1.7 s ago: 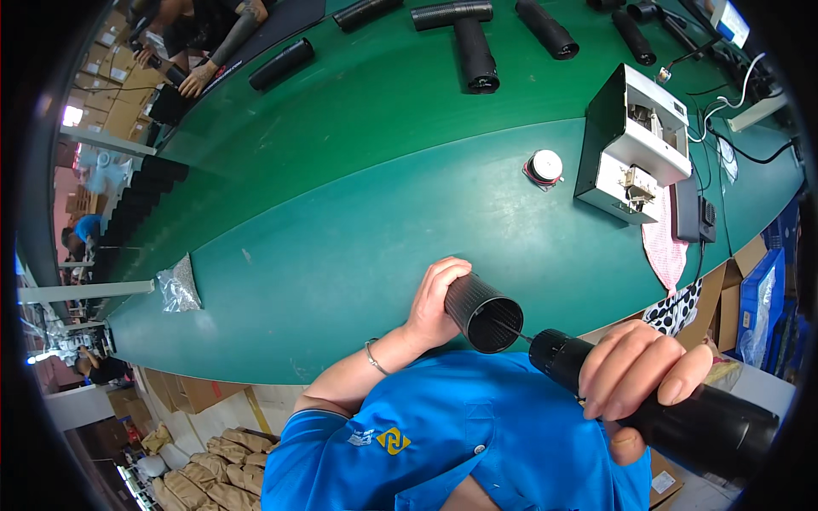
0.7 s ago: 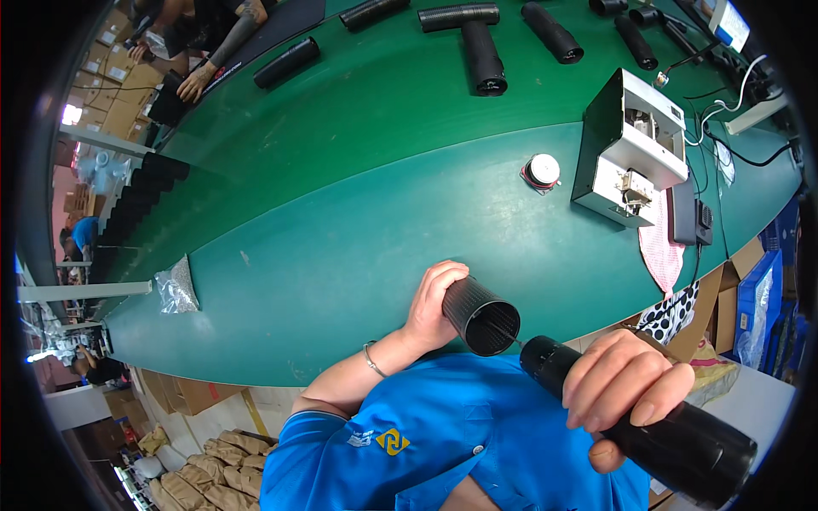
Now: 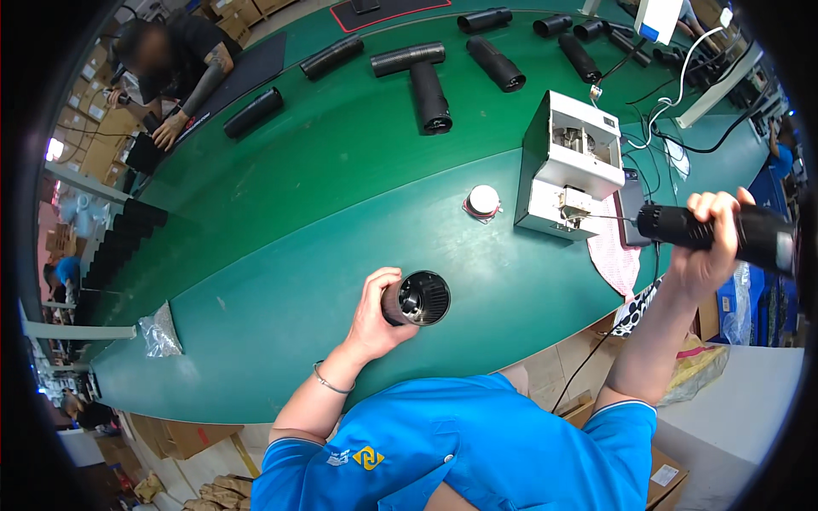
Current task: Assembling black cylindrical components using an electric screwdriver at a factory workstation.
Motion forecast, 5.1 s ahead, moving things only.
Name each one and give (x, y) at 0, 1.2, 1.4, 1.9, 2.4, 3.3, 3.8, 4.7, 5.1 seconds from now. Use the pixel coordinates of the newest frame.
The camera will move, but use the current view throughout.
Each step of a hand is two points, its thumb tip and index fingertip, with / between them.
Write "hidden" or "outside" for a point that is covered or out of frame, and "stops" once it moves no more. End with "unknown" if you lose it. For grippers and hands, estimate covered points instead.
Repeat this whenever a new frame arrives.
black electric screwdriver: (716, 233) (548, 403) (544, 402) (547, 420) (722, 250) (593, 415) (537, 408) (645, 380) (585, 373)
black ribbed plastic tube: (417, 299) (437, 341) (438, 340) (440, 340) (422, 290) (439, 341) (436, 340) (365, 264) (330, 129)
left hand: (415, 319)/(398, 276) (429, 331)/(417, 306) (429, 330)/(417, 305) (432, 333)/(420, 304) (418, 316)/(406, 271) (430, 331)/(417, 305) (427, 329)/(414, 303) (378, 279)/(374, 265) (404, 239)/(370, 210)
right hand: (721, 219)/(740, 187) (513, 449)/(568, 397) (506, 448)/(554, 404) (504, 455)/(540, 416) (727, 235)/(742, 205) (595, 472)/(656, 420) (498, 456)/(542, 412) (657, 383)/(680, 335) (571, 365)/(598, 323)

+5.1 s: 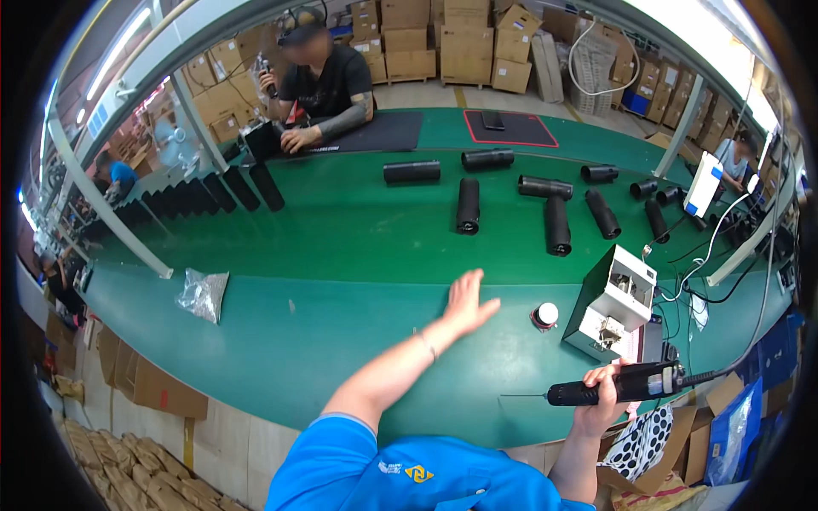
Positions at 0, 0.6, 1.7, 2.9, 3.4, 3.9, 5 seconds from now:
black electric screwdriver: (616, 385) (588, 367) (551, 359) (560, 355) (559, 353) (560, 349) hidden
left hand: (494, 301)/(478, 272) (435, 366)/(433, 344) (246, 397)/(224, 393) (291, 376)/(264, 367) (290, 375)/(269, 369) (301, 379)/(284, 369) (287, 377)/(267, 366)
right hand: (609, 376)/(627, 352) (571, 358)/(593, 337) (540, 347)/(563, 328) (554, 352)/(581, 326) (553, 351)/(576, 323) (554, 348)/(576, 319) unknown

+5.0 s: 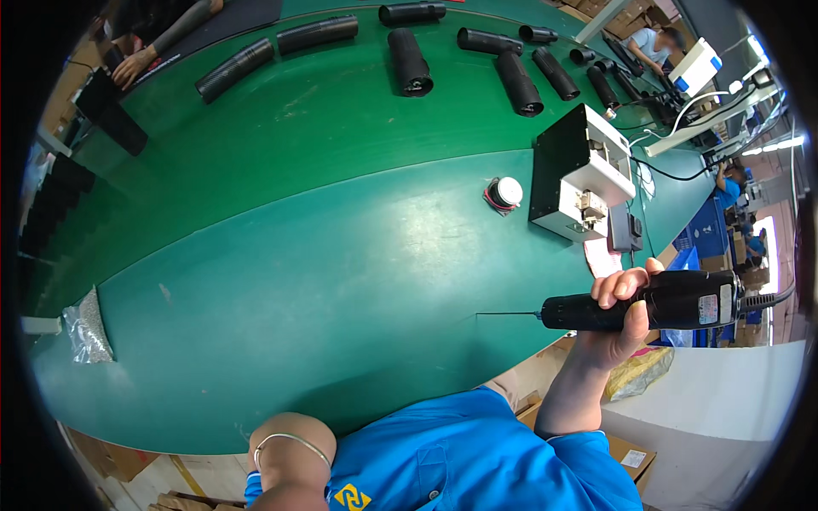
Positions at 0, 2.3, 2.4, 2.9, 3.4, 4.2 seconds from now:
black electric screwdriver: hidden (612, 306) (612, 301) (599, 299) (595, 302) (592, 346)

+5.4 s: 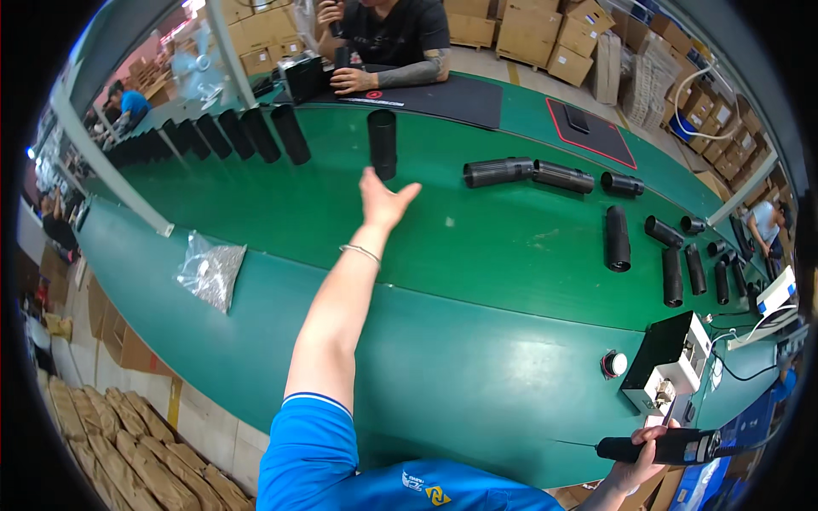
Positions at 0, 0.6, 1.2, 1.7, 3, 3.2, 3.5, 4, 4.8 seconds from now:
black electric screwdriver: (658, 447) (681, 386) (744, 431) (749, 407) (703, 448) (705, 446) (719, 453) (747, 407) (722, 448)
black ribbed plastic tube: (382, 143) (478, 176) (591, 400) (592, 415) (582, 440) (584, 436) (586, 431) (581, 413) (581, 439)
left hand: (414, 189)/(371, 172) (494, 203)/(489, 188) (589, 419)/(602, 387) (589, 429)/(607, 398) (576, 431)/(595, 410) unknown
right hand: (651, 435)/(673, 415) (668, 384)/(682, 368) (745, 424)/(759, 409) (747, 402)/(757, 388) (689, 471)/(713, 441) (688, 471)/(711, 440) (719, 469)/(737, 445) (748, 400)/(756, 387) (738, 451)/(743, 441)

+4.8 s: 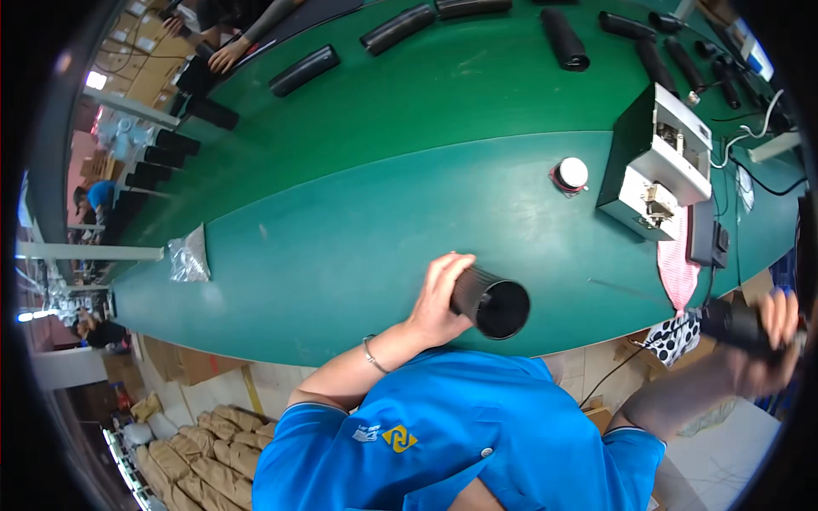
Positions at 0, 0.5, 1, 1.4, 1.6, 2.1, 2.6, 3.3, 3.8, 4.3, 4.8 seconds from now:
black electric screwdriver: (754, 328) (680, 380) (669, 375) (779, 349) (786, 269) (761, 332) (666, 399) (661, 380) (778, 257) (754, 387) (656, 387)
black ribbed plastic tube: (491, 301) (492, 305) (494, 309) (498, 259) (496, 254) (492, 292) (493, 312) (493, 306) (483, 262) (498, 302) (499, 310)
right hand: (784, 346)/(791, 323) (655, 459)/(739, 379) (610, 431)/(687, 357) unknown

